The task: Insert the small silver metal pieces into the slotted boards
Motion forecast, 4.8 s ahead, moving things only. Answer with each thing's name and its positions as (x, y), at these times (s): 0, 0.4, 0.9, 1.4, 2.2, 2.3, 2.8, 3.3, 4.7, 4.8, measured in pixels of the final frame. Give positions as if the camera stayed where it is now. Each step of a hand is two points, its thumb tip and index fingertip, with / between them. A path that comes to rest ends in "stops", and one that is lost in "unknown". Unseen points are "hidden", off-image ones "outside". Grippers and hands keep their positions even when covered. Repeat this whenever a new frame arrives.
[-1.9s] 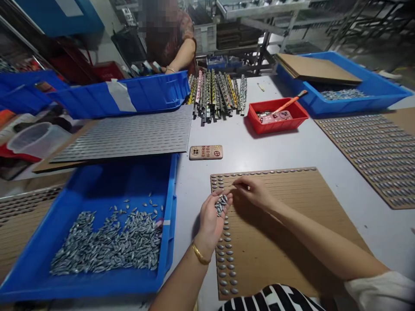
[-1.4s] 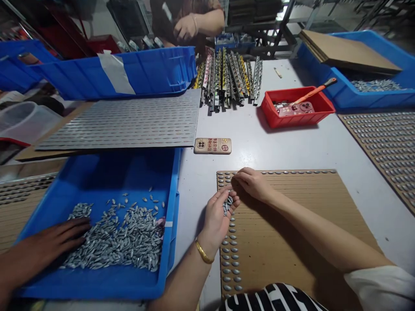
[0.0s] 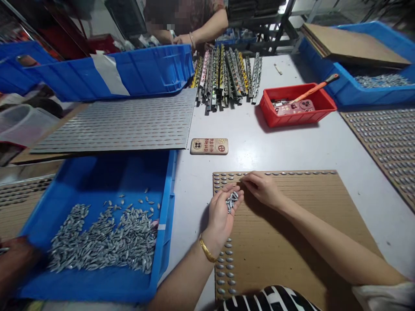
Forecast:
handful of small silver metal pieces: (231, 200) (233, 201) (233, 200) (239, 206) (238, 203) (239, 201) (247, 203) (249, 204) (252, 197) (252, 197)
left hand: (234, 193)/(232, 187) (234, 190)/(234, 188) (233, 187)/(235, 183) (242, 193)/(241, 191) (247, 193)/(244, 192) (249, 193)/(245, 191) (249, 192)/(248, 189) (255, 191)/(255, 186) (267, 192)/(261, 191) (270, 195)/(263, 192)
right hand: (245, 181)/(241, 183) (242, 180)/(238, 182) (244, 193)/(239, 192) (254, 181)/(248, 180) (251, 183)/(247, 180) (252, 190)/(249, 191) (260, 181)/(252, 180) (259, 186)/(254, 185) (269, 187)/(263, 186) (270, 193)/(265, 195)

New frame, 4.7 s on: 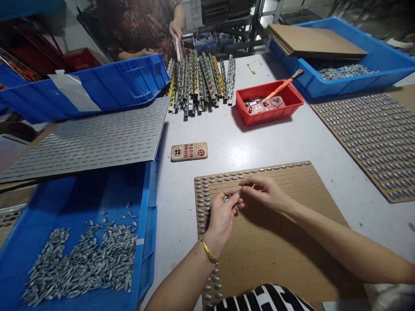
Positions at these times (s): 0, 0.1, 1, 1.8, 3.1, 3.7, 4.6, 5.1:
handful of small silver metal pieces: (228, 200) (229, 200) (236, 205) (237, 202) (242, 203) (244, 204) stops
left hand: (241, 194)/(237, 193) (245, 196)/(239, 194) (240, 196)/(241, 190) (247, 195)/(243, 194) stops
right hand: (244, 188)/(240, 188) (244, 194)/(242, 197) (254, 178)/(249, 180) (254, 180)/(249, 178) (264, 173)/(257, 173) (253, 175)/(249, 176) (252, 177)/(252, 179) (256, 176)/(253, 177)

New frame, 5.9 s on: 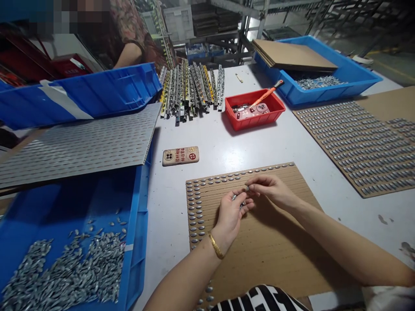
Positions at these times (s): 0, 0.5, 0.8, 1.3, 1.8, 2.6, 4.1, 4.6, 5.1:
handful of small silver metal pieces: (238, 200) (240, 202) (240, 202) (240, 203) (240, 203) (236, 200) (231, 210) (237, 208) (237, 205)
left hand: (247, 194)/(246, 192) (244, 194)/(243, 191) (243, 195)/(243, 191) (243, 195)/(243, 192) (244, 195)/(243, 192) (237, 190)/(240, 190) (237, 204)/(233, 200) (244, 202)/(241, 192) (240, 194)/(241, 189)
right hand: (252, 186)/(248, 185) (248, 178)/(245, 180) (248, 179)/(243, 180) (248, 180)/(246, 181) (249, 180)/(246, 180) (249, 181)/(243, 179) (254, 176)/(250, 177) (252, 187)/(245, 181) (258, 196)/(255, 196)

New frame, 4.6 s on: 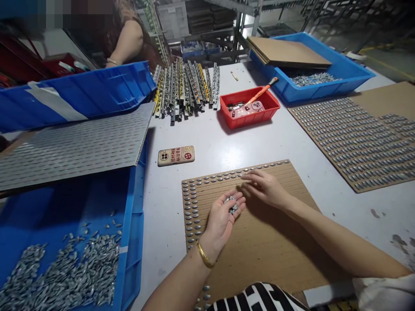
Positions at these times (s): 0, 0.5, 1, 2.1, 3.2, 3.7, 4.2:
handful of small silver metal pieces: (232, 206) (232, 204) (236, 210) (185, 227) (189, 230) (188, 229) (195, 226)
small silver oval metal piece: hidden hidden hidden hidden (192, 212) (192, 213) (200, 213)
left hand: (238, 200)/(236, 191) (234, 193)/(236, 188) (242, 201)/(241, 197) (185, 214)/(188, 206) (191, 215)/(193, 209) (192, 215)/(191, 213) (201, 214)/(201, 210)
right hand: (246, 185)/(240, 180) (253, 195)/(249, 194) (259, 174)/(252, 176) (214, 201)/(212, 198) (203, 192)/(200, 194) (199, 198)/(196, 196) (203, 216)/(201, 216)

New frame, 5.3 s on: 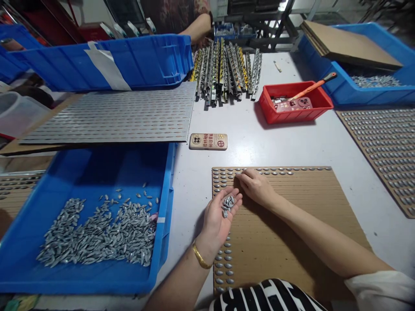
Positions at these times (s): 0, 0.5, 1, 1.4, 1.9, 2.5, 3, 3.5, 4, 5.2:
handful of small silver metal pieces: (228, 205) (228, 205) (228, 202) (230, 202) (233, 206) (237, 204) (239, 203) (245, 201) (245, 206) (250, 207)
left hand: (226, 191)/(231, 190) (226, 192)/(231, 190) (224, 187)/(231, 184) (231, 189)/(233, 186) (233, 195)/(236, 191) (236, 191)/(239, 192) (246, 194)/(246, 194) (248, 194)/(248, 189) (253, 194)/(251, 190) (253, 198)/(252, 196)
right hand: (243, 179)/(237, 181) (242, 178)/(239, 181) (238, 194)/(231, 186) (245, 201)/(241, 202) (254, 179)/(246, 179) (253, 183)/(246, 180) (253, 195)/(246, 194) (263, 182)/(257, 182) (261, 181)/(252, 180) (266, 177)/(260, 178)

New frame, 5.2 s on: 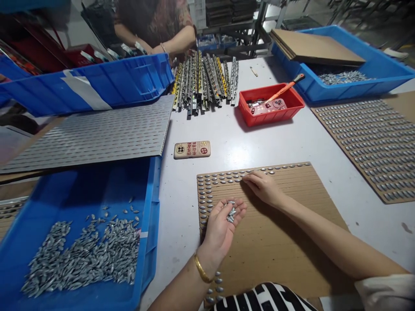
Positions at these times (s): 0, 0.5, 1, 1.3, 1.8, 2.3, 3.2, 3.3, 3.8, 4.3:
handful of small silver metal pieces: (231, 213) (231, 212) (235, 207) (234, 209) (236, 215) (236, 207) (243, 210) (244, 210) (247, 214) (249, 208)
small silver oval metal piece: hidden (238, 200) (248, 202) (250, 180) hidden hidden hidden hidden hidden hidden
small silver oval metal piece: hidden hidden hidden hidden hidden (252, 202) (258, 176) (259, 176) hidden hidden
left hand: (233, 204)/(233, 201) (240, 202)/(237, 199) (249, 204)/(244, 199) (232, 198)/(234, 194) (241, 199)/(241, 197) (254, 205)/(248, 203) (248, 201)/(246, 197) (249, 200)/(244, 197) (254, 199)/(253, 205) (253, 205)/(250, 198)
right hand: (247, 180)/(242, 182) (247, 183)/(242, 182) (251, 202)/(251, 202) (259, 182)/(252, 182) (258, 183)/(250, 182) (254, 204)/(253, 206) (266, 179)/(258, 180) (265, 180)/(258, 180) (262, 206)/(252, 203) (272, 178)/(266, 179)

